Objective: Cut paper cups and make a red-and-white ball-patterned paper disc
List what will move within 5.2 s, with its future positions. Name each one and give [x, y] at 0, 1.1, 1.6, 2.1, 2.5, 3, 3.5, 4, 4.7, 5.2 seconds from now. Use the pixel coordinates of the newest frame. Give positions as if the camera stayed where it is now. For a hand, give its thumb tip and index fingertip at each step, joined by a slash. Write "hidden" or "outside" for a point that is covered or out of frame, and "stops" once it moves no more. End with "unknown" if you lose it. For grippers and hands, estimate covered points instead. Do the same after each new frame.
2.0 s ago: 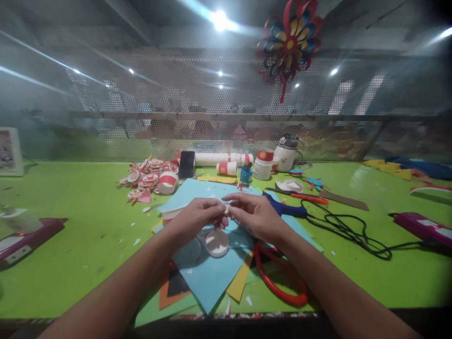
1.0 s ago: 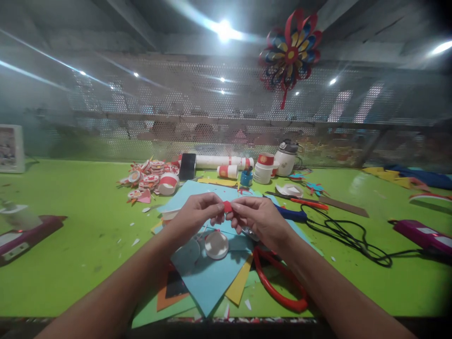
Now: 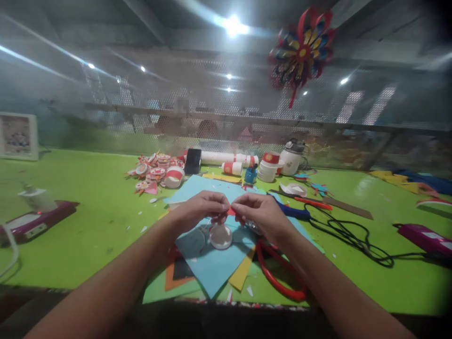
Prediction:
white paper disc: [221, 236] [223, 232] [223, 213] [226, 213] [225, 217] [223, 213] [223, 217] [224, 219] [226, 214] [226, 215]
small red paper hexagon: [231, 211] [223, 231] [224, 212] [226, 213] [225, 216] [223, 213] [223, 217] stops
left hand: [229, 209]/[229, 213] [221, 244]/[223, 225] [221, 227]/[223, 209] [227, 219]/[232, 200] [230, 213]/[226, 213] [224, 214]/[218, 210] [221, 212]/[220, 213] [227, 216]/[223, 215] [227, 214]/[223, 212] [226, 214]/[232, 215]
right hand: [233, 205]/[233, 208] [230, 211]/[229, 215] [226, 209]/[225, 214] [226, 211]/[226, 208] [227, 217]/[222, 213] [226, 217]/[220, 208] [227, 221]/[219, 212] [229, 222]/[220, 214] [230, 213]/[224, 206] [230, 215]/[224, 209]

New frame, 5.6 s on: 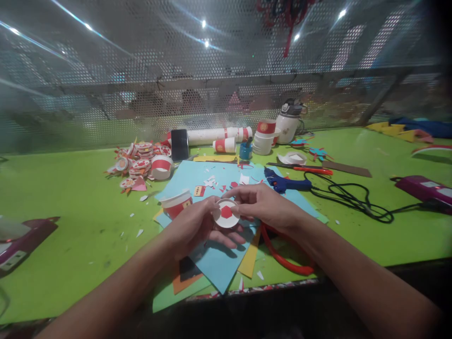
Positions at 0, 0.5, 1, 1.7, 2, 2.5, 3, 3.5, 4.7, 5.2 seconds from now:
white paper disc: [226, 213] [226, 217] [227, 218] [224, 211] [223, 215] [224, 210] [224, 215] [223, 218] [225, 224] [229, 228]
small red paper hexagon: [226, 212] [226, 215] [227, 217] [224, 209] [225, 211] [225, 208] [225, 210] [226, 216] [228, 200] [214, 195]
left hand: [224, 200]/[240, 216] [222, 208]/[234, 217] [228, 221]/[237, 214] [227, 210]/[235, 208] [229, 215]/[237, 201] [236, 226]/[238, 196] [234, 226]/[231, 211] [231, 225]/[223, 219] [228, 217]/[222, 195] [226, 206]/[222, 220]
right hand: [229, 210]/[222, 205] [231, 215]/[222, 208] [231, 215]/[222, 208] [227, 209]/[218, 200] [224, 207]/[220, 199] [226, 206]/[222, 191] [229, 207]/[226, 197] [230, 217]/[230, 218] [228, 201]/[227, 207] [230, 209]/[229, 218]

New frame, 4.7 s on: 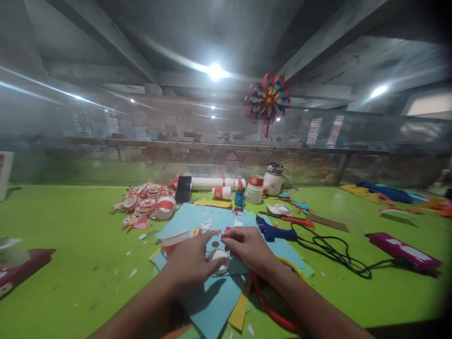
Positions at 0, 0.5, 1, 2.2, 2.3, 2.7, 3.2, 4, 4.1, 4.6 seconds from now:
small red paper hexagon: [223, 239] [212, 234] [201, 229] hidden hidden hidden hidden hidden hidden hidden
blue hot glue gun: [273, 231] [273, 231] [273, 231] [281, 209] [286, 202] [270, 218] [250, 239] [247, 246] stops
left hand: [223, 257]/[218, 236] [222, 245]/[217, 260] [204, 226]/[200, 229] [226, 272]/[221, 250] [224, 271]/[221, 250] [221, 276]/[218, 262] stops
right hand: [223, 240]/[222, 247] [224, 250]/[223, 259] [228, 227]/[230, 241] [282, 219]/[278, 212] [282, 210]/[279, 207] [277, 219]/[271, 231] [256, 246]/[257, 257] [252, 254]/[258, 264] stops

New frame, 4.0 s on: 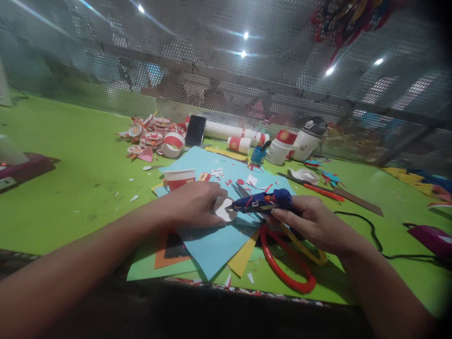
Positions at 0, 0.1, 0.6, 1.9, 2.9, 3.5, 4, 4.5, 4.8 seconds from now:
blue hot glue gun: [267, 202] [267, 201] [268, 202] [270, 205] [269, 206] [289, 191] [291, 183] [287, 193] [312, 201]
left hand: [226, 220]/[224, 210] [225, 220]/[223, 210] [224, 220]/[221, 210] [226, 221]/[221, 211] [226, 220]/[221, 211] [227, 220]/[221, 210] [229, 225]/[227, 208] [220, 182]/[233, 171] [225, 186]/[235, 177]
right hand: [272, 212]/[272, 223] [272, 212]/[272, 222] [273, 213]/[273, 223] [274, 214]/[274, 223] [273, 215]/[272, 222] [291, 201]/[283, 207] [286, 191]/[289, 186] [287, 179]/[280, 178] [240, 187]/[236, 195]

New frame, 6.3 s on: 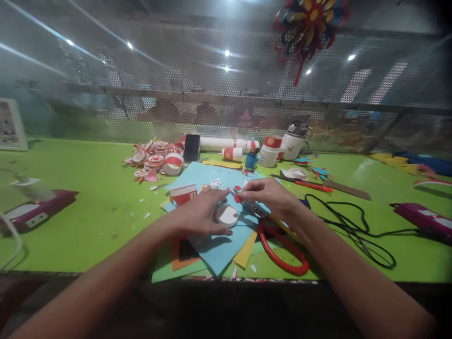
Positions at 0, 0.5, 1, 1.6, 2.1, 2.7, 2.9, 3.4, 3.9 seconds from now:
white paper disc: [227, 216] [227, 216] [230, 211] [231, 211] [230, 210] [229, 212] [229, 212] [231, 210] [232, 207]
small red paper hexagon: [238, 198] [234, 212] [237, 207] [233, 210] [232, 210] [230, 211] [231, 211] [231, 209] [232, 207]
left hand: [232, 235]/[231, 192] [232, 228]/[231, 212] [231, 223]/[232, 203] [233, 226]/[235, 202] [233, 225]/[233, 202] [233, 225]/[231, 206] [233, 224]/[230, 208] [232, 222]/[232, 202] [234, 221]/[236, 198]
right hand: [238, 195]/[242, 198] [233, 208]/[237, 210] [237, 203]/[240, 207] [234, 208]/[239, 208] [233, 206]/[236, 208] [233, 205]/[238, 209] [232, 206]/[238, 208] [239, 191]/[245, 196] [234, 200]/[237, 198]

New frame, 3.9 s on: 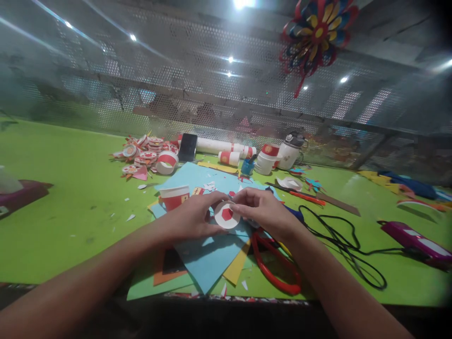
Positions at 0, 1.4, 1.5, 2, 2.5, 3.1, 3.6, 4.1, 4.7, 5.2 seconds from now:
left hand: [228, 230]/[231, 205] [226, 229]/[230, 204] [225, 229]/[229, 203] [227, 229]/[223, 209] [228, 230]/[224, 207] [226, 227]/[223, 205] [226, 227]/[224, 206] [227, 228]/[223, 208] [225, 223]/[222, 201] [226, 222]/[224, 202]
right hand: [230, 207]/[232, 205] [228, 204]/[228, 207] [229, 206]/[228, 207] [224, 213]/[226, 207] [226, 214]/[226, 208] [226, 218]/[220, 198] [226, 216]/[219, 198] [225, 218]/[219, 203] [232, 198]/[230, 200] [220, 207]/[227, 216]

